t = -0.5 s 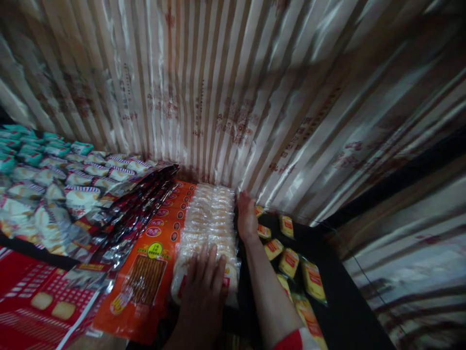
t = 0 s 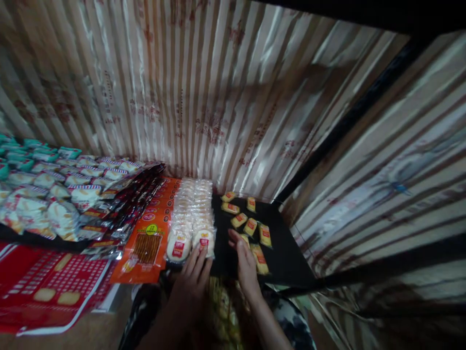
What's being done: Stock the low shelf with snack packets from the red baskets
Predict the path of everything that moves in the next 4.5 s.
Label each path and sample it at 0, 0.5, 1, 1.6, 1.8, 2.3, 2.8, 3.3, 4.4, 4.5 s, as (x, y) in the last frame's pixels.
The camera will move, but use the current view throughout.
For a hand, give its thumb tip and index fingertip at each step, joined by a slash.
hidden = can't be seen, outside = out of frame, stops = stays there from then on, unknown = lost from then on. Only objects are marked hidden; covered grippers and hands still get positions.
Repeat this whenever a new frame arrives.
small yellow snack packet: (229, 196) (229, 196) (229, 196) (229, 196) (229, 196) (229, 196) (233, 195) (230, 191) (224, 185) (224, 182)
left hand: (203, 275)/(213, 258) (199, 269)/(199, 246) (199, 271)/(205, 250) (199, 271)/(205, 251) (200, 270)/(204, 252) (232, 219)/(231, 215) (231, 199)/(233, 200) (229, 198)/(230, 199) (224, 196)/(224, 193) (224, 197)/(224, 195)
right hand: (241, 241)/(233, 231) (227, 247)/(219, 233) (224, 235)/(219, 225) (223, 222)/(218, 218) (232, 222)/(229, 214) (242, 202)/(238, 198) (234, 196)/(233, 195) (229, 196)/(229, 194) (225, 193)/(221, 189) (227, 194)/(224, 190)

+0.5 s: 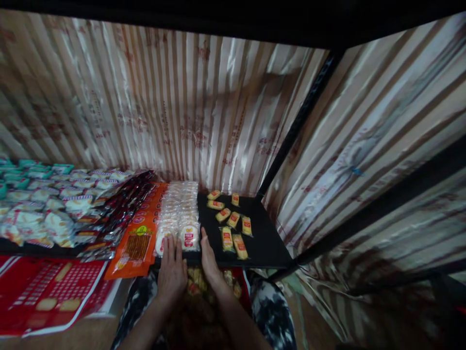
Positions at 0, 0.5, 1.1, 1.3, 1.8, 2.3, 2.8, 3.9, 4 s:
small yellow snack packet: (214, 194) (214, 194) (214, 194) (214, 194) (214, 194) (216, 193) (212, 189) (205, 184) (205, 182)
left hand: (182, 259)/(181, 239) (183, 261)/(185, 241) (184, 261)/(186, 242) (184, 261)/(187, 244) (213, 214)/(213, 210) (215, 197)/(218, 198) (211, 196)/(214, 197) (208, 194)/(209, 192) (208, 196)/(209, 193)
right hand: (206, 237)/(202, 228) (203, 227)/(202, 220) (202, 216)/(201, 214) (212, 216)/(210, 210) (223, 198)/(221, 195) (217, 194)/(217, 193) (213, 194)/(213, 192) (209, 192)/(206, 189) (212, 193)/(209, 190)

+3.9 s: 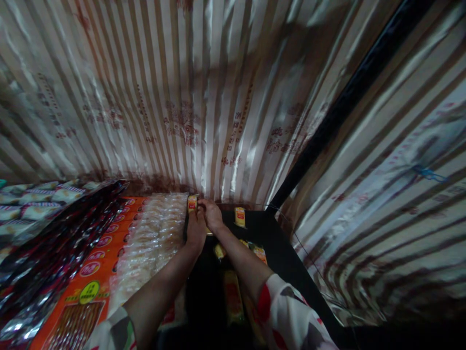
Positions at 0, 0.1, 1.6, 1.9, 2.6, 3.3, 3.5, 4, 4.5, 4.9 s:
small yellow snack packet: (208, 231) (208, 231) (193, 210) stops
small yellow snack packet: (240, 217) (240, 217) (240, 217) (240, 217) (240, 217) (225, 223) (211, 222) (191, 217) stops
left hand: (199, 215)/(201, 210) (200, 217)/(201, 211) (201, 233)/(195, 216) unknown
right hand: (201, 209)/(197, 204) (205, 211)/(201, 205) (195, 211)/(190, 202) (195, 207)/(194, 197) (217, 204)/(218, 198) (225, 218)/(226, 216) (213, 215)/(213, 214) (196, 214)/(196, 214) (199, 216)/(200, 215) (233, 237)/(229, 238)

